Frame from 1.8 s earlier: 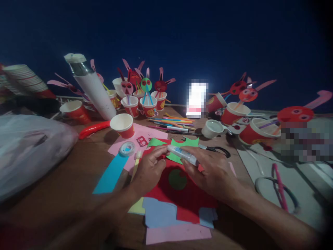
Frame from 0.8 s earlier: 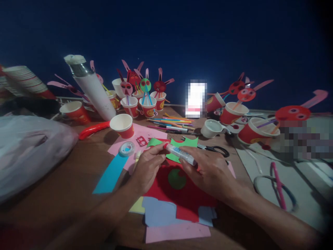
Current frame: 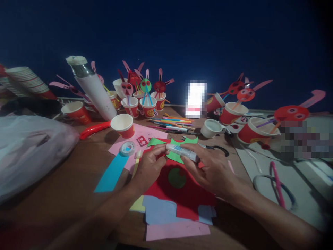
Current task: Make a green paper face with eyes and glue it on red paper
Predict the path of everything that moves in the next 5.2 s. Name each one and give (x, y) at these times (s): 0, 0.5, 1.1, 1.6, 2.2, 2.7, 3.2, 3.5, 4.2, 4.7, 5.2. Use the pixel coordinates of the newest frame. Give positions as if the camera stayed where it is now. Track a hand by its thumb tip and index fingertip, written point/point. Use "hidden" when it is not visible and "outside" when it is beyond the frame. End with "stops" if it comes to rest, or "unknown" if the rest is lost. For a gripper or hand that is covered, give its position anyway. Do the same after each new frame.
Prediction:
white glue stick: (182, 153) (184, 149) (186, 143) (172, 149) (160, 160) (159, 160) (159, 160) (159, 161) (160, 162) (160, 164) (159, 161)
small red paper eye: (165, 149) (166, 147) (164, 147) (170, 147) (177, 148) (174, 145) (174, 145) (175, 146) (175, 147) (176, 148) (174, 146)
left hand: (166, 160)/(174, 150) (171, 155)/(173, 150) (165, 151)/(168, 147) (169, 155)/(174, 150) (171, 158)/(175, 150) (166, 150)/(177, 148) (166, 151)/(177, 147) (166, 153)/(178, 149) (169, 152)/(179, 145) (168, 154)/(179, 145) (168, 152)/(175, 141)
right hand: (186, 158)/(180, 147) (187, 155)/(182, 143) (192, 144)/(185, 144) (179, 156)/(173, 147) (171, 168)/(167, 173) (168, 175)/(169, 172) (166, 174)/(167, 175) (167, 170)/(167, 182) (166, 172)/(168, 178) (164, 177)/(163, 170) (166, 173)/(161, 171)

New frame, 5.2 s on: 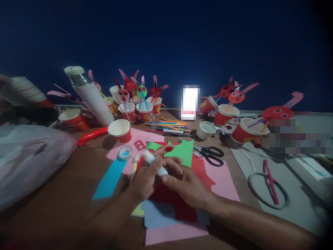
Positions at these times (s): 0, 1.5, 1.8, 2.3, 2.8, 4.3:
white glue stick: (156, 164) (126, 140) (132, 140) (156, 154) (157, 156) (150, 154)
clear glue stick cap: (136, 158) (140, 150) (149, 149) (171, 147) (167, 151) (147, 140)
small red paper eye: (169, 149) (129, 128) (131, 129) (152, 141) (153, 143) (167, 147)
left hand: (163, 155)/(171, 144) (131, 150)/(135, 136) (137, 149)/(136, 132) (153, 162)/(153, 139) (153, 163)/(154, 141) (155, 167)/(163, 161)
right hand: (162, 175)/(157, 174) (143, 155)/(139, 153) (140, 158)/(141, 157) (172, 150)/(171, 144) (168, 155)/(167, 148) (176, 151)/(172, 151)

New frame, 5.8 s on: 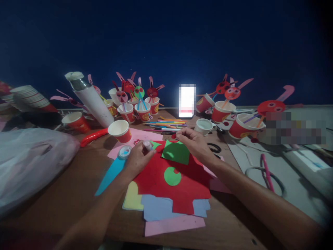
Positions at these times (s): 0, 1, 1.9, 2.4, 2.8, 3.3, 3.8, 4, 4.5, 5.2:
white glue stick: (147, 147) (152, 152) (141, 147) stops
clear glue stick cap: hidden (157, 146) (147, 141) stops
small red paper eye: (174, 136) (173, 139) (168, 166) (168, 170) (168, 171) stops
left hand: (154, 150)/(151, 151) (155, 155)/(153, 142) (169, 199)/(169, 182) (171, 198)/(168, 183) (171, 196)/(169, 182) (170, 197)/(169, 182) (170, 200)/(170, 182) (170, 199)/(169, 182) (170, 199)/(170, 180) (171, 198)/(172, 180)
right hand: (177, 136)/(178, 138) (176, 138)/(177, 141) (172, 165)/(172, 169) (173, 169)/(172, 174) (173, 170)/(173, 174) (174, 170)/(174, 173) (173, 170)/(175, 172) (173, 170)/(174, 172) (178, 159)/(176, 159) (172, 190)/(171, 176)

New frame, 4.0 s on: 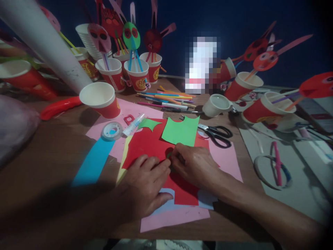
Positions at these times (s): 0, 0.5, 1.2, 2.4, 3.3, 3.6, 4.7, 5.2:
small red paper eye: (181, 157) (181, 157) hidden (190, 150) (180, 153) (185, 151) (167, 156) (157, 144)
left hand: (170, 191)/(170, 170) (172, 193)/(172, 169) (172, 191)/(173, 168) (175, 189)/(174, 171) (172, 185)/(174, 169) (163, 172)/(170, 168) (166, 155)/(167, 161) (156, 143)/(161, 146)
right hand: (175, 157)/(175, 158) (186, 145)/(182, 145) (174, 182)/(172, 164) (194, 155)/(187, 153) (184, 153)/(181, 154) (187, 155)/(185, 157) (174, 162)/(169, 163) (172, 138)/(168, 140)

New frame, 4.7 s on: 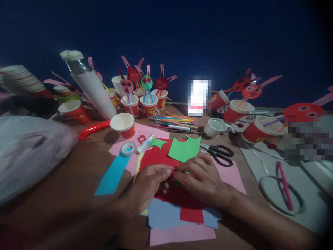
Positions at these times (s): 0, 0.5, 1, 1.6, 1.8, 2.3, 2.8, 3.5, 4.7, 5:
white glue stick: (145, 144) (145, 144) (142, 147) (181, 158) (186, 157) (178, 160) (178, 159) (171, 154) (171, 155) (168, 155)
clear glue stick cap: (151, 138) (151, 138) (157, 147) (166, 160) (169, 153) (164, 151) (150, 147) hidden hidden hidden
small red paper eye: (173, 171) (165, 161) hidden hidden hidden hidden hidden hidden hidden hidden
left hand: (172, 169)/(173, 175) (164, 159)/(168, 162) (167, 164)/(165, 171) (165, 167)/(166, 166) (169, 158)/(169, 159) (167, 147)/(162, 152) (154, 151)/(155, 144) (172, 151)/(166, 159) (169, 153)/(167, 160) (169, 154)/(170, 159)
right hand: (179, 176)/(175, 176) (177, 155)/(174, 157) (146, 143)/(143, 143) (181, 166)/(182, 158) (184, 163)/(186, 156) (182, 166)/(185, 178) (179, 167)/(177, 164) (178, 166)/(178, 156) (180, 164)/(181, 173) (183, 159)/(178, 177)

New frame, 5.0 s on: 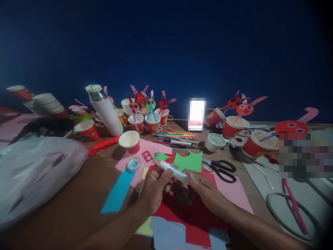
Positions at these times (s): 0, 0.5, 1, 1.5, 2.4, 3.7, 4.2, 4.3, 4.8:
white glue stick: (172, 171) (197, 160) (197, 160) (200, 169) (191, 180) (203, 171) (191, 183) (191, 183) (194, 180)
small red paper eye: hidden (171, 161) (176, 170) (179, 171) hidden (176, 175) (174, 176) (174, 176) (177, 173)
left hand: (172, 169)/(173, 174) (163, 159)/(172, 160) (170, 172)/(170, 165) (171, 169)/(172, 164) (181, 177)/(181, 167) (177, 175)/(178, 178) (174, 173)/(177, 174) (173, 173)/(177, 174) (169, 167)/(181, 169)
right hand: (185, 174)/(182, 193) (196, 162)/(195, 160) (195, 164)/(196, 159) (201, 172)/(198, 167) (190, 183)/(188, 186) (198, 172)/(195, 169) (185, 189)/(181, 179) (185, 188)/(181, 178) (187, 184)/(183, 174)

